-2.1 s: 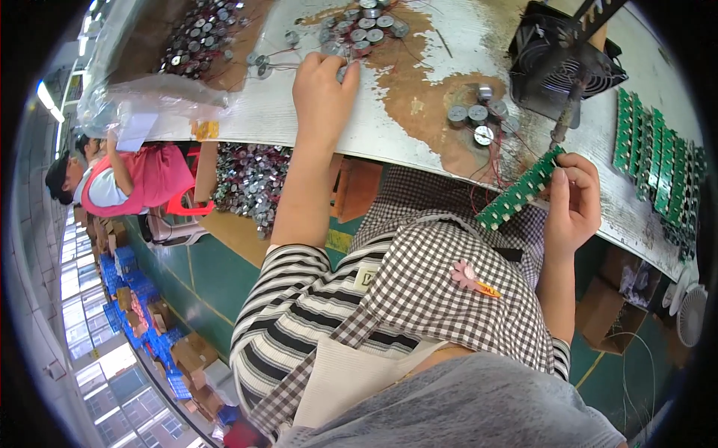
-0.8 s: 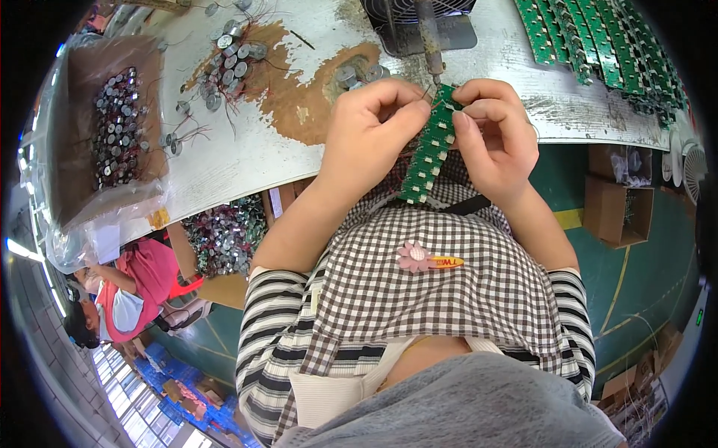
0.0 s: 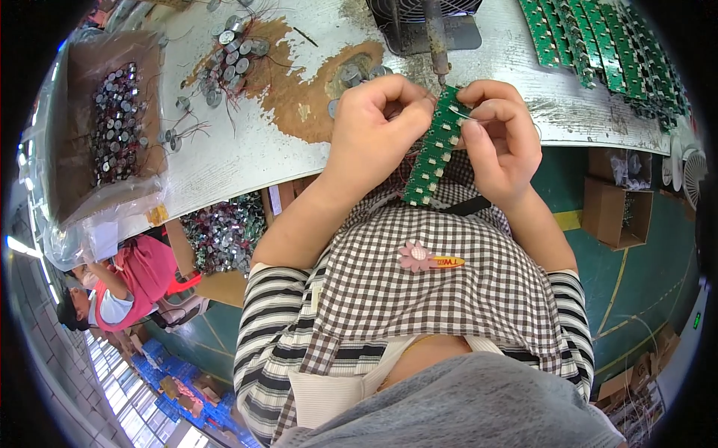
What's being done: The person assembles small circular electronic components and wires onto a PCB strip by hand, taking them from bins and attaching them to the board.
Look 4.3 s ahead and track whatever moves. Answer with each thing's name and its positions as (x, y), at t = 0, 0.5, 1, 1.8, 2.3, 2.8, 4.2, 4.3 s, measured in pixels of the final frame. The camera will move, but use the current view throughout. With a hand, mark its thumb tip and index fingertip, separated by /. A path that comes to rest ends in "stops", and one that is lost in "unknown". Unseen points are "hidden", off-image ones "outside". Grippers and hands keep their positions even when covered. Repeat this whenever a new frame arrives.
green PCB strip with wired discs: (435, 147) (436, 145) (436, 146) (445, 144) (373, 139) (353, 103) (362, 106) (357, 109)
thin solder wire: (462, 115) (455, 98) (456, 97) (471, 88) (387, 124) (373, 97) hidden hidden
left hand: (429, 103)/(429, 107) (429, 106)/(425, 111) (433, 105)/(427, 112) (390, 173)/(414, 163) (314, 115)/(333, 112) (332, 109)/(351, 94) (345, 108)/(376, 125) (345, 110)/(375, 125)
right hand: (460, 118)/(470, 113) (457, 104)/(465, 99) (459, 106)/(467, 101) (474, 94)/(474, 90) (385, 136)/(386, 122) (367, 96)/(373, 88) (391, 103)/(397, 103) (390, 105)/(396, 104)

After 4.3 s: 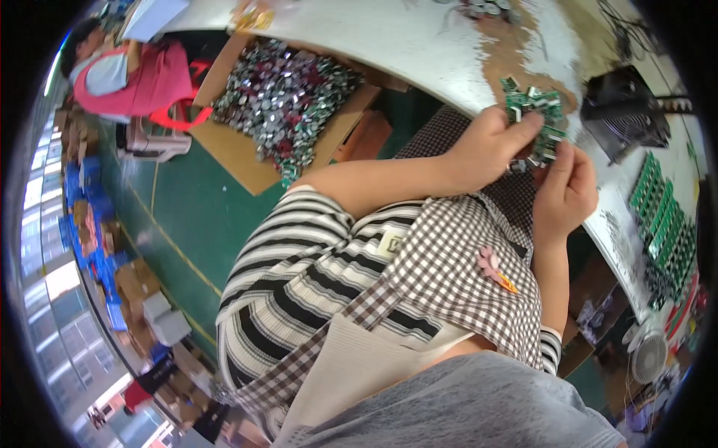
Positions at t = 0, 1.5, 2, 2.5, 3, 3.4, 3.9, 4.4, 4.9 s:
green PCB strip: hidden hidden hidden hidden (615, 198) (608, 190) (630, 188) (634, 185) (632, 180)
thin solder wire: hidden (532, 196) (575, 202) (665, 252) (596, 243) (603, 232) (611, 218) (618, 205) (615, 202)
left hand: (538, 115)/(539, 142) (260, 33)/(259, 32) (559, 189)/(542, 206) (593, 213)/(579, 227) (595, 208)/(583, 219) (530, 28)/(522, 6) outside unknown
right hand: (559, 143)/(556, 145) (540, 187)/(542, 163) (572, 222)/(584, 217) (660, 249)/(668, 257) (593, 235)/(605, 236) (608, 232)/(603, 230) (625, 221)/(621, 218) (621, 211)/(622, 214) (618, 211)/(618, 213)

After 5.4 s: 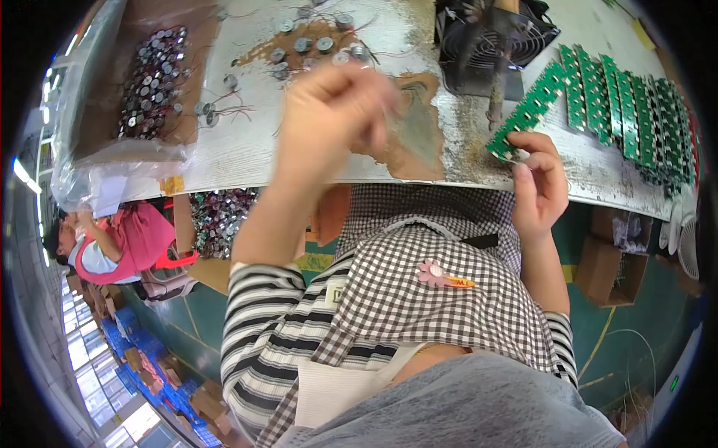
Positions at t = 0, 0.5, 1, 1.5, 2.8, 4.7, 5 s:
green PCB strip: (530, 111) (523, 105) (519, 100) (519, 106) (512, 127) (517, 107) (513, 120)
thin solder wire: (513, 161) (498, 152) (499, 144) (502, 157) (508, 147) (500, 138) (496, 153)
round gray component with wires: (371, 67) (411, 191) (422, 188) hidden (401, 98) stops
left hand: (387, 86)/(388, 88) (464, 148)/(463, 145) (472, 133)/(470, 135) (472, 147)/(469, 145) (379, 63)/(389, 48) (472, 133)/(470, 132) (469, 152)/(465, 151)
right hand: (515, 162)/(522, 163) (500, 155)/(510, 157) (501, 148)/(510, 148) (501, 159)/(512, 159) (512, 152)/(515, 151) (501, 143)/(509, 143) (498, 155)/(506, 155)

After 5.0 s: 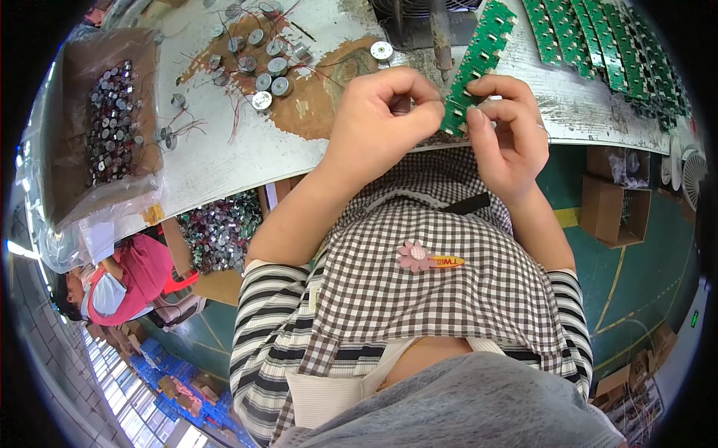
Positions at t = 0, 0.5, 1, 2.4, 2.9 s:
green PCB strip: (479, 67) (478, 58) (482, 53) (467, 89) (463, 94)
thin solder wire: (467, 108) (462, 95) (464, 90) (473, 94) (470, 97)
shiny round component with wires: (381, 52) (383, 52) (384, 50) (392, 73) (392, 73)
round silver component with wires: hidden hidden hidden (271, 22) (257, 31)
left hand: (436, 111)/(432, 111) (434, 100)/(428, 102) (436, 96)/(431, 97) (272, 36)/(265, 34) (217, 38)/(233, 13)
right hand: (470, 109)/(479, 108) (467, 98)/(476, 97) (467, 94)/(476, 92) (481, 98)/(484, 97) (477, 100)/(480, 99)

